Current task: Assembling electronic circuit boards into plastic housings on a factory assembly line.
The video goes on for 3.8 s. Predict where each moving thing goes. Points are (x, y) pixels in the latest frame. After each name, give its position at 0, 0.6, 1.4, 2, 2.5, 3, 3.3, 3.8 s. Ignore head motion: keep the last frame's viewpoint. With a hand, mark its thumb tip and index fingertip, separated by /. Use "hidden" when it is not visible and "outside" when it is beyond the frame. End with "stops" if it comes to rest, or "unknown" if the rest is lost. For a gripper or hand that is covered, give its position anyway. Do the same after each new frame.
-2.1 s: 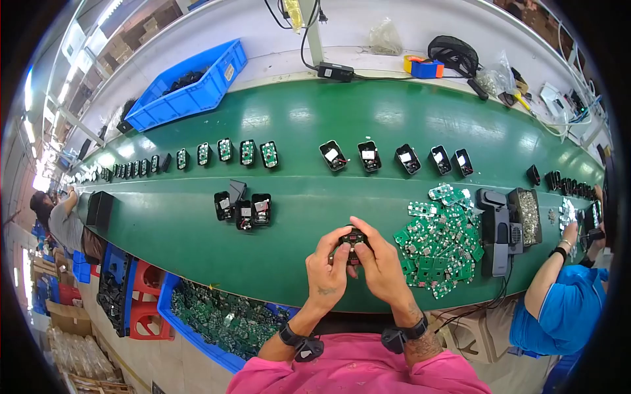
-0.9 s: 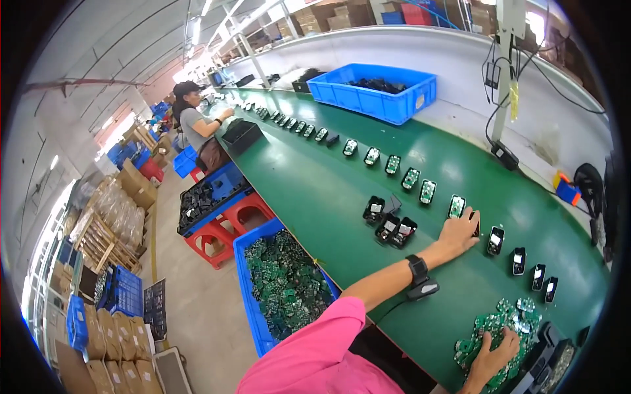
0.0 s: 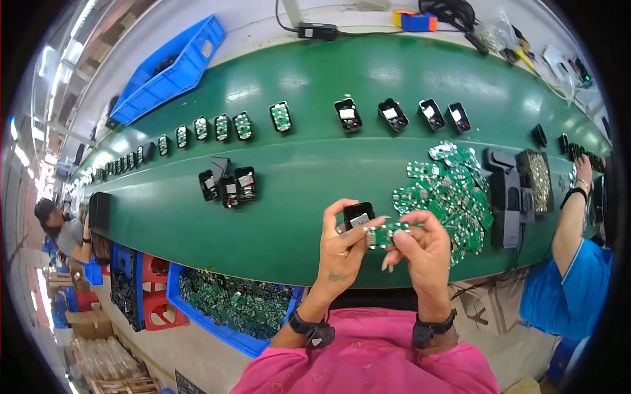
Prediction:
black plastic housing: (359, 219) (361, 230) (362, 224) (374, 231) (362, 238) (348, 214) (334, 209) (333, 204)
green circuit board: (386, 235) (391, 231) (381, 237) (377, 238) (371, 234) (356, 224) (347, 217) (350, 223)
left hand: (372, 233)/(380, 217) (366, 242)/(380, 226) (368, 240)/(376, 231) (376, 245)/(376, 216) (367, 245)/(366, 211) (357, 230)/(351, 198) (348, 226)/(338, 196) (343, 232)/(330, 189)
right hand: (398, 233)/(401, 220) (399, 229)/(401, 220) (389, 233)/(392, 225) (386, 236)/(390, 229) (378, 238)/(381, 222) (361, 227)/(356, 212) (345, 224)/(341, 214) (361, 233)/(361, 231)

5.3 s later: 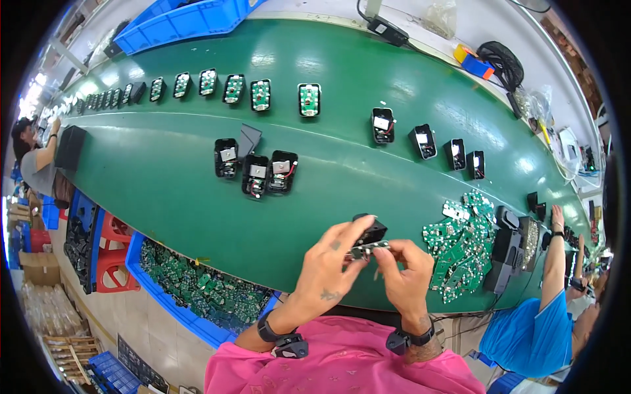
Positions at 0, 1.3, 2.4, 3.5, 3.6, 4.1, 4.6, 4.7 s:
black plastic housing: (369, 232) (394, 242) (333, 154) (341, 99) (333, 101) stops
black plastic housing: (383, 125) (383, 125) (383, 125) (383, 125) (383, 125) (383, 227) (388, 250) (385, 250)
green circuit board: (368, 249) (392, 251) (333, 155) (340, 97) (333, 101) stops
left hand: (363, 260)/(370, 218) (384, 256)/(398, 226) (334, 148)/(332, 134) (365, 102)/(323, 84) (379, 127)/(346, 95) (386, 248)/(399, 213) (376, 250)/(378, 233) (370, 257)/(375, 243)
right hand: (378, 251)/(382, 251) (403, 252)/(404, 260) (354, 138)/(378, 138) (411, 264)/(431, 254) (422, 272)/(443, 263) (441, 279)/(446, 274) (414, 282)/(433, 269) (412, 283)/(430, 270)

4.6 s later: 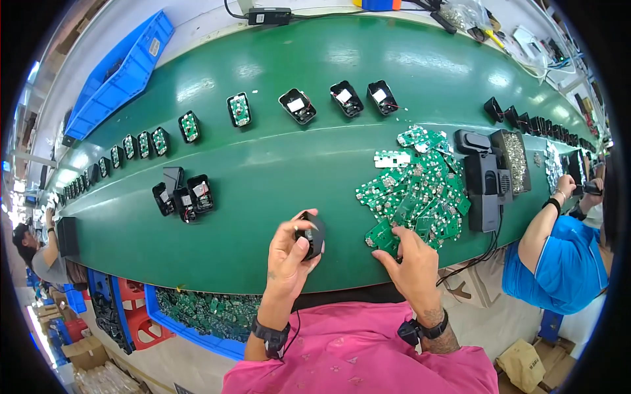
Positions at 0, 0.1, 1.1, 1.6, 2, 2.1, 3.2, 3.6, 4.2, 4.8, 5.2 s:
black plastic housing: (310, 235) (305, 237) (306, 236) (306, 237) (318, 233) (315, 231) (323, 223) (323, 223) (323, 224) (325, 216) (330, 229)
green circuit board: (383, 236) (381, 237) (333, 242) (325, 244) (329, 239) (325, 238) (331, 230) (332, 233) (330, 234) (332, 225) (345, 230)
left hand: (303, 238)/(307, 220) (299, 247)/(307, 230) (326, 248)/(330, 236) (328, 247)/(319, 220) (331, 252)/(319, 209) (329, 247)/(317, 209) (333, 239)/(319, 207) (328, 242)/(324, 206) (328, 242)/(332, 207) (332, 239)/(319, 197) (333, 255)/(328, 206)
right hand: (380, 254)/(396, 233) (379, 255)/(394, 234) (350, 238)/(347, 246) (338, 242)/(343, 257) (342, 241)/(350, 245) (344, 234)/(354, 234) (342, 235)/(346, 231) (344, 244)/(348, 242) (343, 242)/(348, 242) (341, 225)/(348, 223) (348, 226)/(351, 237)

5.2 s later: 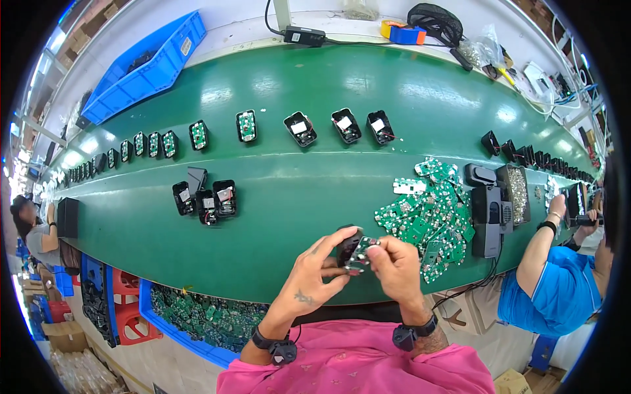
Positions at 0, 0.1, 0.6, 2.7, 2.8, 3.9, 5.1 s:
black plastic housing: (350, 250) (347, 255) (349, 241) (416, 129) stops
black plastic housing: (301, 129) (301, 129) (301, 129) (325, 162) (336, 169) (347, 271) (356, 257)
green circuit board: (363, 252) (366, 259) (350, 254) (416, 129) stops
green circuit board: hidden hidden hidden hidden hidden (376, 209) (350, 256)
left hand: (349, 276)/(349, 228) (350, 275)/(351, 230) (335, 252)/(341, 218) (344, 179)/(322, 133) (351, 187)/(329, 138) (346, 263)/(354, 263) (349, 268)/(345, 232)
right hand: (366, 249)/(367, 260) (368, 248)/(370, 261) (356, 259)/(365, 268) (392, 162)/(400, 159) (386, 171)/(395, 169) (391, 209)/(380, 197) (360, 259)/(367, 245)

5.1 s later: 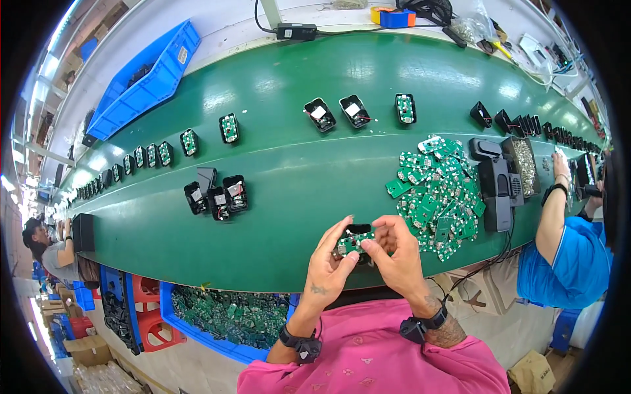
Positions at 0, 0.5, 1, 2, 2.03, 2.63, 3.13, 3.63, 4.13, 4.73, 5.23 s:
black plastic housing: (357, 241) (360, 233) (357, 228) (364, 228) (364, 228) (357, 218) (361, 221) (365, 211) stops
green circuit board: (355, 242) (362, 240) (363, 240) (366, 238) (366, 237) (362, 224) (373, 216) (369, 230) (366, 213) (363, 209) (361, 211)
left hand: (355, 254)/(348, 219) (359, 249)/(351, 219) (353, 249)/(344, 220) (357, 247)/(357, 215) (357, 247)/(358, 215) (352, 237)/(350, 207) (364, 243)/(354, 208) (357, 229)/(357, 202) (353, 225)/(348, 196) (353, 213)/(350, 197) (353, 212)/(350, 197)
right hand: (366, 245)/(371, 230) (365, 246)/(365, 240) (371, 249)/(372, 246) (377, 246)/(380, 247) (377, 245)/(380, 246) (369, 232)/(372, 231) (375, 225)/(377, 232) (372, 228)/(382, 239) (367, 212)/(379, 228) (365, 211)/(361, 187) (366, 211)/(363, 191)

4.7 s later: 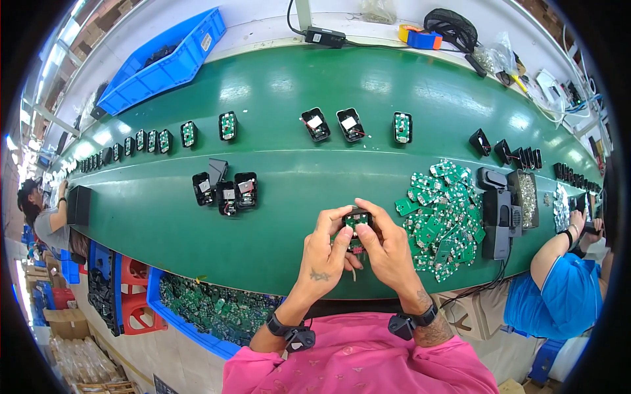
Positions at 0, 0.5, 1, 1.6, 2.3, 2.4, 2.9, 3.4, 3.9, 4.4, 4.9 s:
black plastic housing: (357, 229) (354, 230) (355, 227) (360, 206) (308, 122) stops
black plastic housing: (315, 124) (315, 124) (315, 124) (315, 124) (323, 201) (319, 209) (352, 256) (362, 251) (371, 245) (381, 243) (392, 243)
green circuit board: (357, 228) (354, 229) (355, 226) (360, 204) (308, 122) stops
green circuit board: hidden hidden hidden hidden hidden hidden hidden hidden (442, 232) (389, 253) (384, 246)
left hand: (347, 228)/(346, 211) (347, 226)/(346, 211) (348, 226)/(347, 208) (354, 205)/(350, 179) (343, 212)/(289, 182) (342, 221)/(284, 191) (360, 265)/(356, 229) (363, 266)/(372, 252) (372, 244)/(383, 232) (375, 254)/(390, 239) (385, 257)/(385, 219)
right hand: (359, 228)/(359, 203) (360, 227)/(360, 207) (362, 226)/(357, 201) (365, 201)/(363, 182) (310, 121)/(316, 115) (312, 120)/(320, 112) (351, 253)/(355, 250) (437, 249)/(436, 223) (445, 232)/(443, 225) (397, 243)/(397, 244) (392, 247)/(397, 242)

